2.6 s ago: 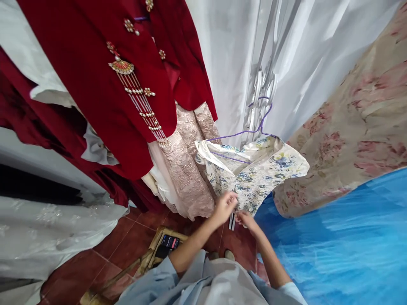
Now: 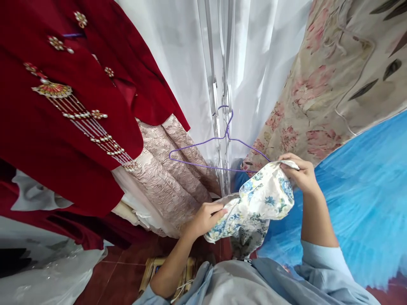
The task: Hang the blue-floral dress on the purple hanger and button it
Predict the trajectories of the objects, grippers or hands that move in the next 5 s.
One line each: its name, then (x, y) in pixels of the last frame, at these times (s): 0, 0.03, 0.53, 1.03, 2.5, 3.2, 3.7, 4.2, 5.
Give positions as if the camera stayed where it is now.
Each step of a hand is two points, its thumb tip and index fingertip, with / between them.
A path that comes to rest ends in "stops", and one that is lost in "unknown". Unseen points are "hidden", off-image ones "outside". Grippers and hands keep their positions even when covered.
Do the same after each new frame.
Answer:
white dress with blue floral print: (253, 206) (253, 206) (239, 189) (220, 174) (199, 224) (225, 194) (218, 184) stops
purple wire hanger: (225, 149) (225, 149) (225, 149) (220, 141) hidden hidden (209, 143) stops
left hand: (226, 209)/(214, 219) (228, 210)/(216, 220) (212, 198)/(209, 198) (167, 159)/(171, 148) unknown
right hand: (278, 166)/(280, 170) (277, 163)/(278, 166) (250, 145)/(251, 151) (249, 149)/(250, 154) (246, 240)/(236, 228) (240, 217)/(237, 209) (223, 193)/(226, 196) (219, 203)/(223, 211) (215, 144)/(217, 156)

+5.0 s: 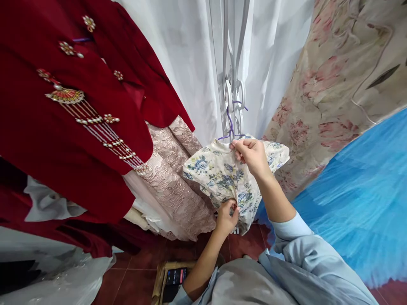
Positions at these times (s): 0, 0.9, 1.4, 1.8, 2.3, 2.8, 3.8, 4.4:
white dress with blue floral print: (232, 180) (229, 170) (241, 187) (246, 220) (269, 201) (236, 193) (217, 175) (221, 173)
purple wire hanger: (231, 133) (231, 133) (231, 133) (231, 133) (231, 133) (231, 133) (231, 133) (221, 136)
left hand: (237, 207)/(237, 209) (188, 133)/(190, 135) unknown
right hand: (231, 141)/(233, 154) (229, 176)/(234, 182) (225, 202)/(225, 199) (251, 204)/(251, 210) (284, 153)/(284, 155) (250, 149)/(256, 151) (247, 151)/(252, 155) (247, 147)/(254, 157)

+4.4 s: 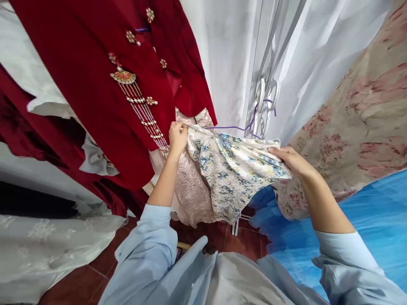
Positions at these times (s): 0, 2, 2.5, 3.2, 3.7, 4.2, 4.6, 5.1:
white dress with blue floral print: (234, 169) (229, 205) (246, 196) (248, 190) (243, 183) (243, 185) stops
purple wire hanger: (243, 133) hidden hidden (262, 145) stops
right hand: (267, 150)/(272, 162) (236, 186)/(226, 183) (273, 229)/(262, 224) (250, 203)/(253, 202) (244, 201)/(246, 200) (246, 206)/(247, 210) (258, 153)/(260, 157) (270, 142)/(270, 148)

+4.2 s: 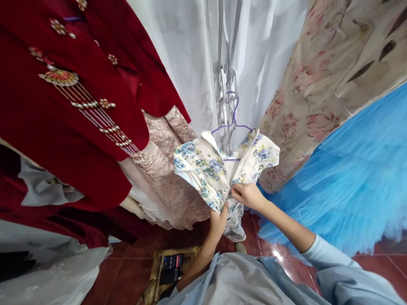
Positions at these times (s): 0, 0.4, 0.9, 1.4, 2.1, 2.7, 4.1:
white dress with blue floral print: (226, 174) (225, 176) (224, 175) (245, 177) (230, 169) (232, 218) (223, 167)
purple wire hanger: (233, 136) (233, 136) (233, 136) (233, 136) (233, 136) (233, 136) (223, 130)
left hand: (227, 202)/(221, 195) (229, 206)/(223, 197) (208, 197)/(198, 190) (241, 133)/(242, 137) (170, 148)/(175, 156) (235, 184)/(236, 179) (173, 141)/(178, 139)
right hand: (232, 191)/(234, 195) (231, 140)/(235, 144) (240, 128)/(241, 133) (243, 136)/(247, 142) (226, 180)/(228, 184) (236, 191)/(238, 197) (249, 136)/(254, 145)

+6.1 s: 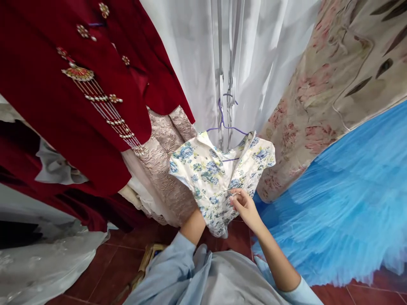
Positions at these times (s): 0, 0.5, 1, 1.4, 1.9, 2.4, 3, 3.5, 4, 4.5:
white dress with blue floral print: (221, 180) (215, 171) (210, 171) (225, 175) (228, 175) (221, 178) (217, 167) (232, 181) (248, 202) (221, 182)
right hand: (230, 198)/(231, 194) (217, 183)/(220, 185) (216, 189)/(219, 197) (220, 196)/(223, 204) (222, 134)/(223, 141) (221, 144)/(223, 149) (205, 181)/(207, 185) (216, 195)/(220, 184) (258, 172)/(254, 172) (237, 143)/(239, 150)

